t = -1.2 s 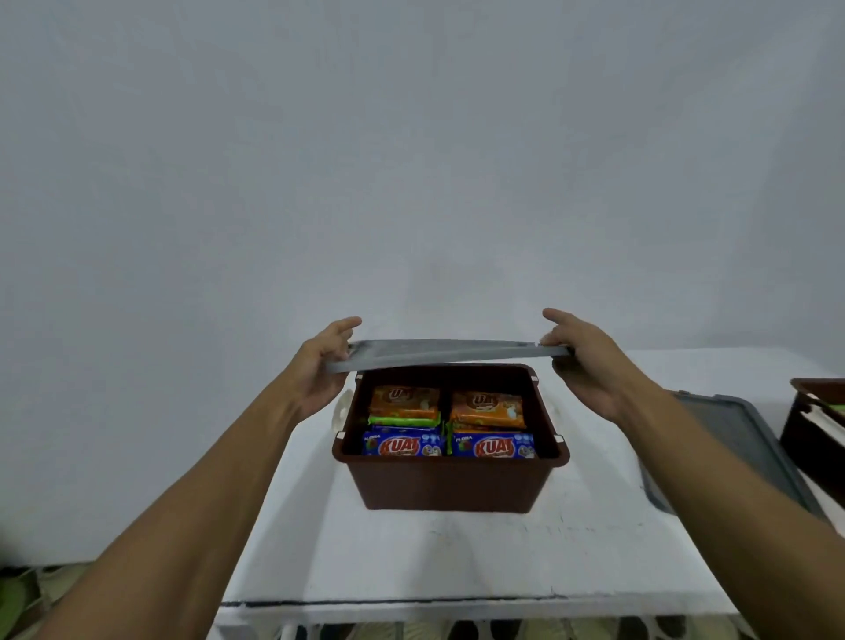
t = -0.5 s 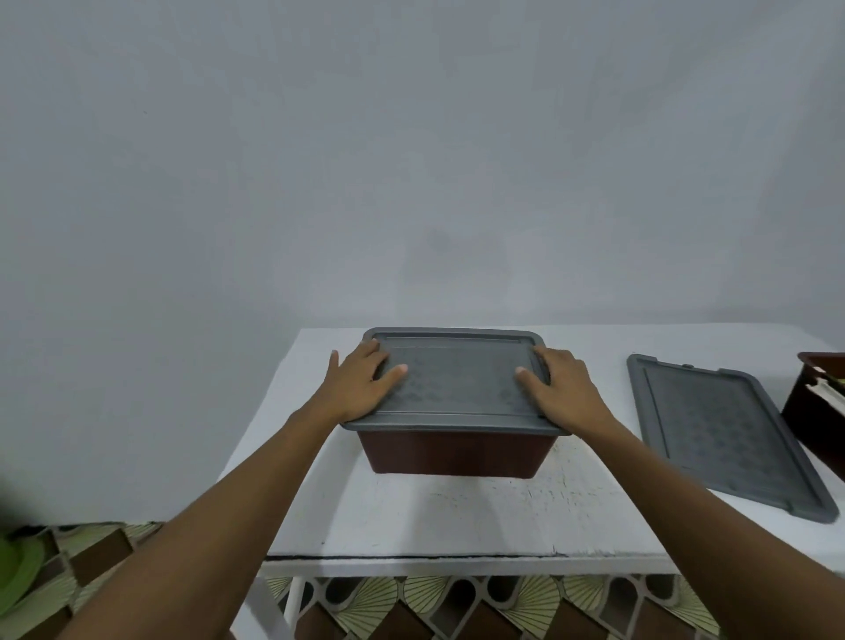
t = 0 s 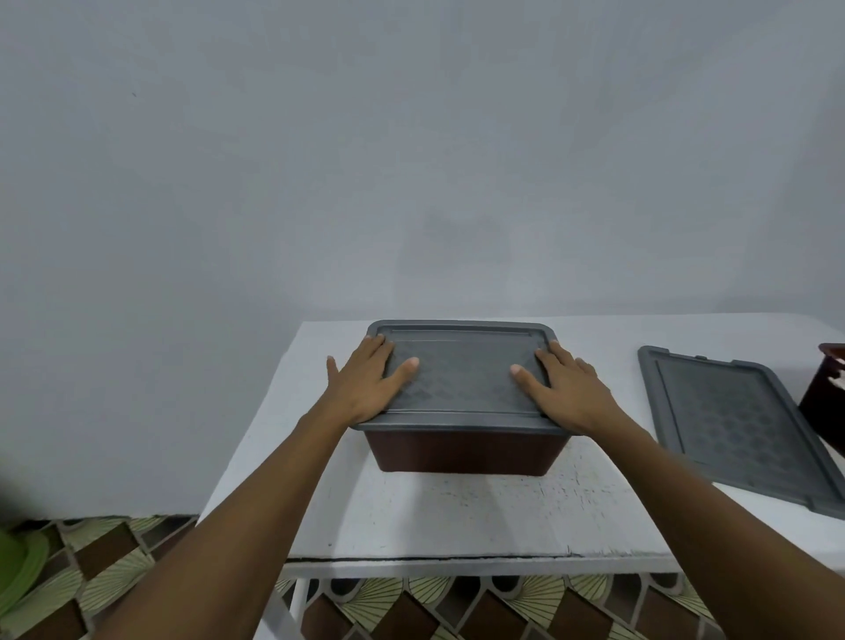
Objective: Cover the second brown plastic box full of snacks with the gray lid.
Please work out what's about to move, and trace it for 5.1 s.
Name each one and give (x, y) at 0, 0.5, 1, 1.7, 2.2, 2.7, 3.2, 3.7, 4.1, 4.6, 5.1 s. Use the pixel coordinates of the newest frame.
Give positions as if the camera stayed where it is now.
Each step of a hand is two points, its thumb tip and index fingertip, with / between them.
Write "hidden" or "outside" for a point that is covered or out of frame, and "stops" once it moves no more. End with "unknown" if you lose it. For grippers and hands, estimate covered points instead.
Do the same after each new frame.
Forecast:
gray plastic lid: (462, 373) (461, 372) (463, 375) (465, 377) (479, 336) (486, 296) (484, 290) (476, 289) stops
brown plastic snack box: (463, 431) (463, 431) (463, 431) (466, 434) (485, 380) (490, 332) (487, 329) (474, 328) stops
gray plastic lid: (737, 426) (737, 426) (737, 426) (737, 426) (737, 426) (737, 426) (737, 426) (737, 426) (682, 464) (651, 473) (691, 368)
left hand: (414, 360)/(389, 338) (399, 356)/(369, 348) (417, 370)/(394, 351) (411, 381)/(399, 358) (430, 338)/(426, 336) (441, 296)/(440, 298) (438, 288)/(438, 289) (534, 311)/(524, 299) (640, 410)/(624, 380) (619, 399)/(590, 401) (673, 314)/(657, 307)
right hand: (515, 367)/(537, 348) (519, 372)/(554, 324) (513, 380)/(529, 337) (522, 382)/(528, 360) (549, 337)/(541, 338) (546, 293)/(538, 299) (542, 286)/(538, 291) (656, 387)/(681, 386) (694, 490)/(684, 448) (778, 467)/(821, 452) outside

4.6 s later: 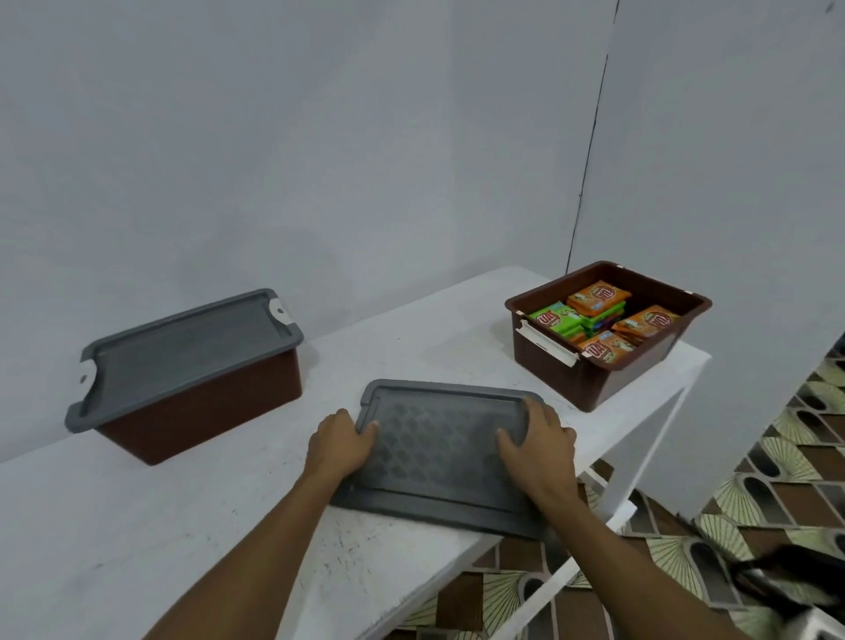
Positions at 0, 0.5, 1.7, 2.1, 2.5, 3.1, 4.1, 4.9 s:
gray plastic lid: (446, 453) (442, 346) (569, 323) (577, 320) (575, 321) (459, 320) (368, 285) (369, 281)
brown plastic snack box: (603, 335) (603, 335) (603, 335) (603, 335) (613, 359) (487, 360) (385, 322) (382, 318)
left hand: (373, 418)/(351, 430) (373, 325)/(363, 319) (560, 320)/(510, 315) (563, 311)/(547, 315) (546, 315)/(537, 314) (431, 329)/(421, 348) (328, 292)/(297, 303) (279, 325)/(252, 340)
right hand: (501, 428)/(526, 397) (500, 293)/(504, 273) (635, 268)/(626, 249) (656, 257)/(635, 250) (654, 273)/(636, 252) (510, 281)/(501, 282) (407, 258)/(412, 268) (372, 291)/(375, 297)

